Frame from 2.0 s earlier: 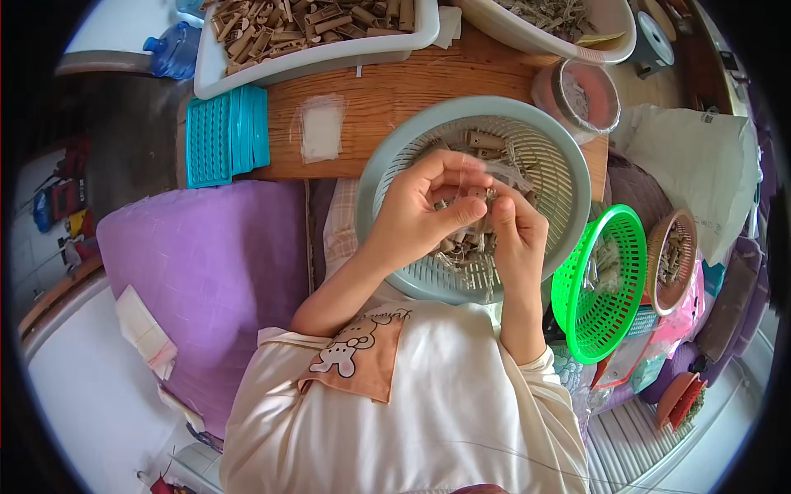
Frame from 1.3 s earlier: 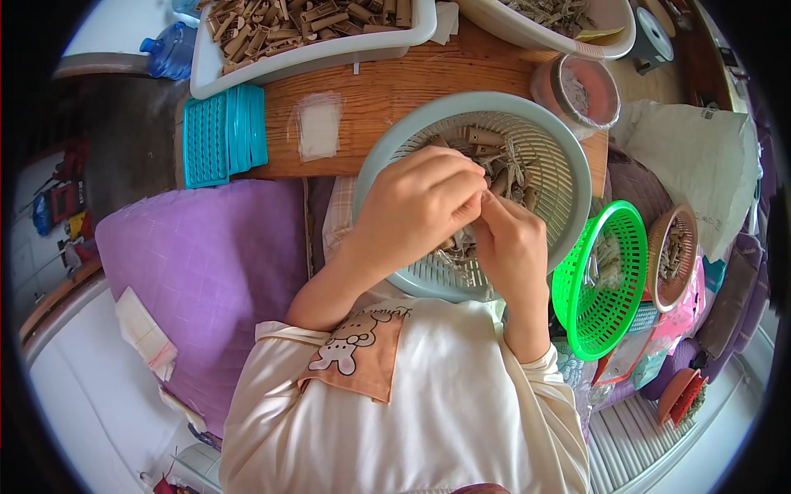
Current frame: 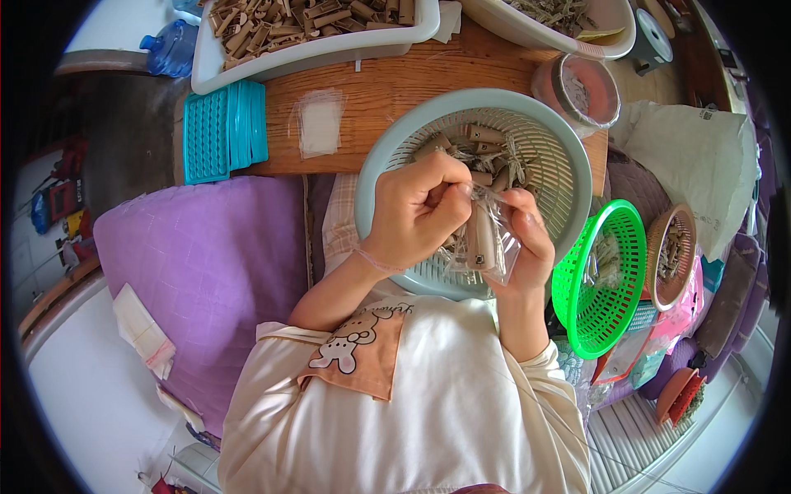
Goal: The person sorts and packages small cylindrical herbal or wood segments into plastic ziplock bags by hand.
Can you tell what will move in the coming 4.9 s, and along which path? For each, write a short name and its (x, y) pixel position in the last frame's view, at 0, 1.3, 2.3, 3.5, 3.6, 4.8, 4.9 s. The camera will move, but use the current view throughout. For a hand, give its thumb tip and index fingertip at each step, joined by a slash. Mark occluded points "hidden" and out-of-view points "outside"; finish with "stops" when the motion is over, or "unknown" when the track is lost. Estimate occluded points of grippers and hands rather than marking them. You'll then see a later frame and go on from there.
brown cylinder with string tassel: hidden (478, 180) (483, 180) (545, 161) (537, 160) (530, 180) (511, 172)
small clear plastic bag: (321, 125) (321, 125) (320, 120) (378, 136) (462, 193) (459, 172) (461, 177)
left hand: (470, 192)/(468, 191) (107, 56)/(113, 60) (316, 132)/(312, 120) (390, 194)/(400, 149) (443, 228)/(452, 183) (452, 216)/(445, 185) (454, 223)/(448, 190)
right hand: (527, 210)/(504, 202) (636, 250)/(634, 266) (490, 193)/(485, 184) (555, 172)/(527, 154) (548, 170)/(517, 152) (529, 195)/(547, 159) (515, 191)/(525, 158)

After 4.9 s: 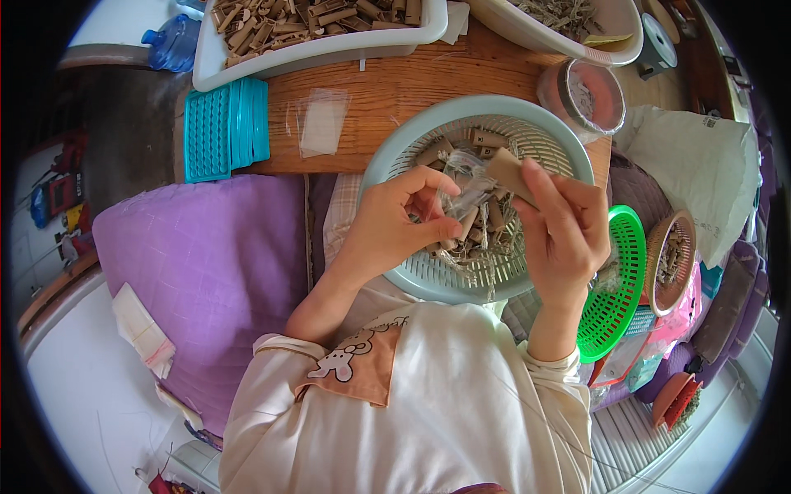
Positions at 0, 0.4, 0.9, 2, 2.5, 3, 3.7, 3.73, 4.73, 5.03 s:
brown cylinder with string tassel: (514, 177) (488, 191) (522, 168) (481, 188) (462, 213) (461, 220) (458, 230) (459, 229) hidden hidden
small clear plastic bag: (466, 183) (461, 220) (457, 190) (470, 198) (470, 200) (477, 199) (463, 227) (466, 226) hidden hidden
left hand: (458, 228)/(452, 195) (460, 227)/(457, 184) (473, 213)/(464, 160) (483, 211)/(476, 160) (466, 195)/(458, 154) (462, 198)/(476, 186) (384, 134)/(391, 128) (396, 152)/(408, 145) (338, 137)/(343, 137) (354, 166)/(358, 162)
right hand: (520, 199)/(532, 167) (501, 205)/(501, 178) (527, 187)/(536, 161) (496, 188)/(500, 167) (484, 195)/(494, 151) (482, 194)/(469, 173) (492, 225)/(480, 206) (494, 222)/(482, 203) (625, 272)/(631, 273) (551, 229)/(559, 205)

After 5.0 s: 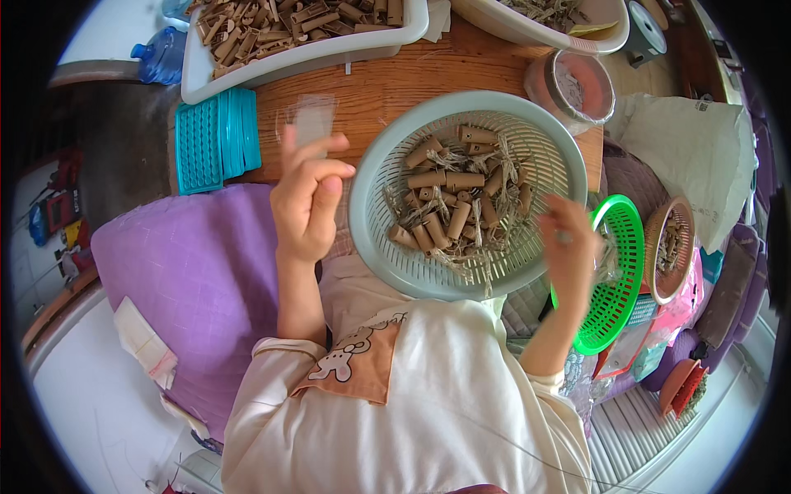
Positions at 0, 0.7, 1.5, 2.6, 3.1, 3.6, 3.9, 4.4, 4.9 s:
brown cylinder with string tassel: (523, 200) (540, 176) (480, 217) (493, 167) (492, 165) (490, 163) (491, 158) (477, 161) (464, 179)
small clear plastic bag: (314, 120) (314, 120) (314, 120) (314, 120) (291, 124) (277, 118) (291, 112) (389, 180) (402, 203)
left hand: (338, 171)/(343, 167) (478, 240)/(478, 201) (425, 190)/(417, 182) (305, 134)/(293, 119) (311, 135)/(292, 121) (302, 130)/(291, 121) (315, 134)/(298, 125) (392, 207)/(369, 153) (411, 214)/(399, 158)
right hand: (545, 222)/(552, 197) (565, 185)/(527, 163) (472, 233)/(471, 198) (496, 183)/(496, 154) unknown

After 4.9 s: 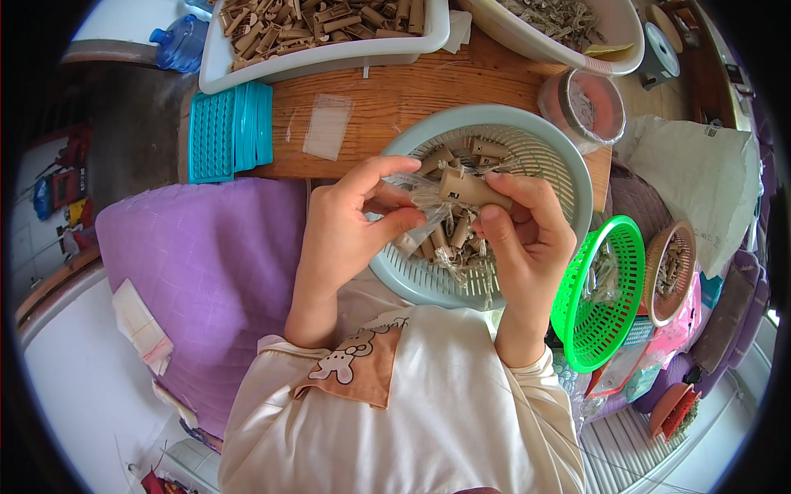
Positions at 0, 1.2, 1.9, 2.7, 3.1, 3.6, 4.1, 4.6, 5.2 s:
brown cylinder with string tassel: (475, 190) (462, 209) (454, 211) (467, 213) (469, 228) (472, 247) (481, 268) (488, 302) hidden
small clear plastic bag: (418, 207) (420, 217) (449, 227) (465, 205) (459, 237) (478, 244) (493, 267) (496, 301) hidden
left hand: (421, 221)/(413, 165) (450, 233)/(451, 177) (467, 226)/(466, 171) (468, 194)/(459, 158) (469, 199)/(475, 185) (397, 157)/(406, 159) (472, 235)/(464, 235) (462, 252)/(473, 259) (338, 167)/(343, 163)
right hand: (482, 209)/(489, 182) (474, 218)/(474, 197) (461, 228)/(465, 204) (489, 183)/(477, 167) (480, 209)/(472, 187) (504, 227)/(492, 214) (516, 253)/(494, 233) (504, 275)/(526, 287) (560, 247)/(564, 232)

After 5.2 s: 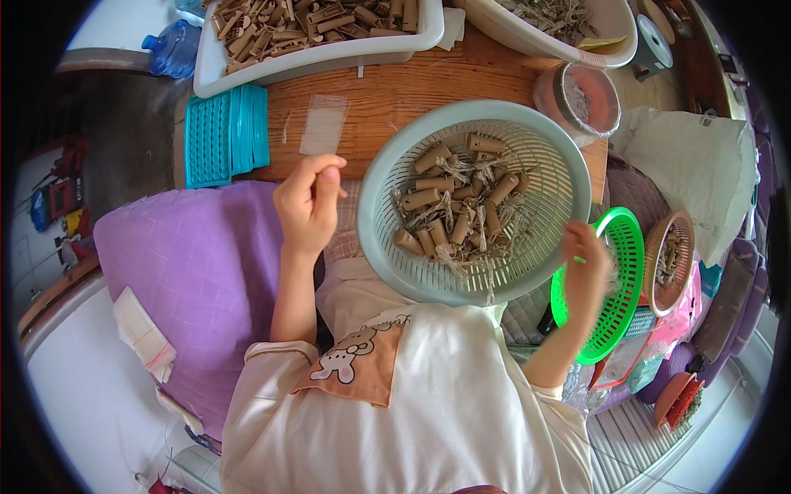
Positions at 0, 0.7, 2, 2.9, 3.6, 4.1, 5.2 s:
brown cylinder with string tassel: (504, 189) (530, 200) (489, 195) (513, 181) (550, 198) (494, 196) (467, 206)
small clear plastic bag: (324, 125) (324, 125) (336, 126) (352, 118) (457, 183) (442, 198) (452, 214)
left hand: (338, 166)/(343, 162) (492, 270)/(480, 233) (315, 124)/(307, 124) (340, 146)/(329, 126) (424, 215)/(415, 173) (442, 208)/(436, 177) (470, 224)/(474, 187)
right hand: (561, 241)/(564, 226) (531, 223)/(544, 212) (498, 206)/(495, 177) (518, 200)/(520, 163) (541, 222)/(573, 194) (493, 212)/(504, 180) (484, 217)/(480, 192)

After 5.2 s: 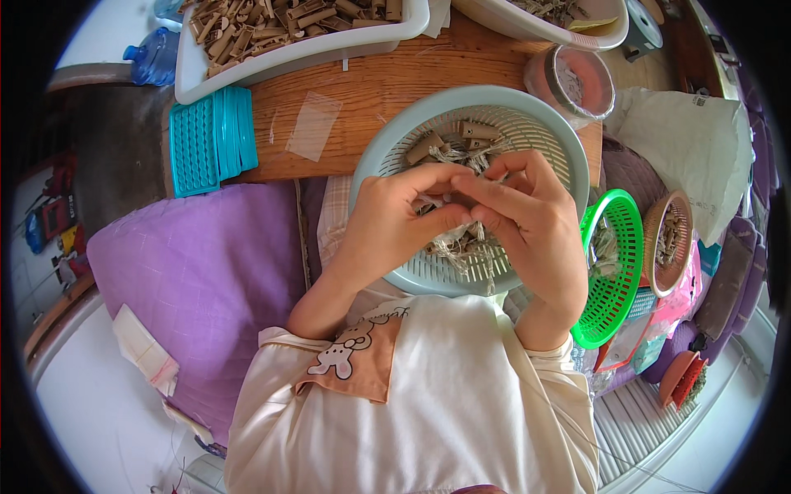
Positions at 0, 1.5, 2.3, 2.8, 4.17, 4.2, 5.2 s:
brown cylinder with string tassel: (460, 198) (459, 193) (472, 168) hidden hidden hidden hidden
small clear plastic bag: (445, 207) (463, 197) (478, 168) (479, 208) hidden hidden hidden
brown cylinder with string tassel: hidden hidden hidden hidden (518, 177) (518, 177) (564, 175)
left hand: (464, 216)/(466, 177) (458, 150)/(465, 150) (474, 190)/(458, 156) (476, 169)/(490, 158) (390, 194)/(392, 189) (384, 187)/(386, 183) (417, 199)/(416, 195)
right hand: (478, 208)/(472, 183) (495, 182)/(467, 168) (493, 165)/(499, 158) (481, 186)/(479, 166) (613, 237)/(614, 242) (613, 245)/(615, 246) (564, 178)/(532, 159)

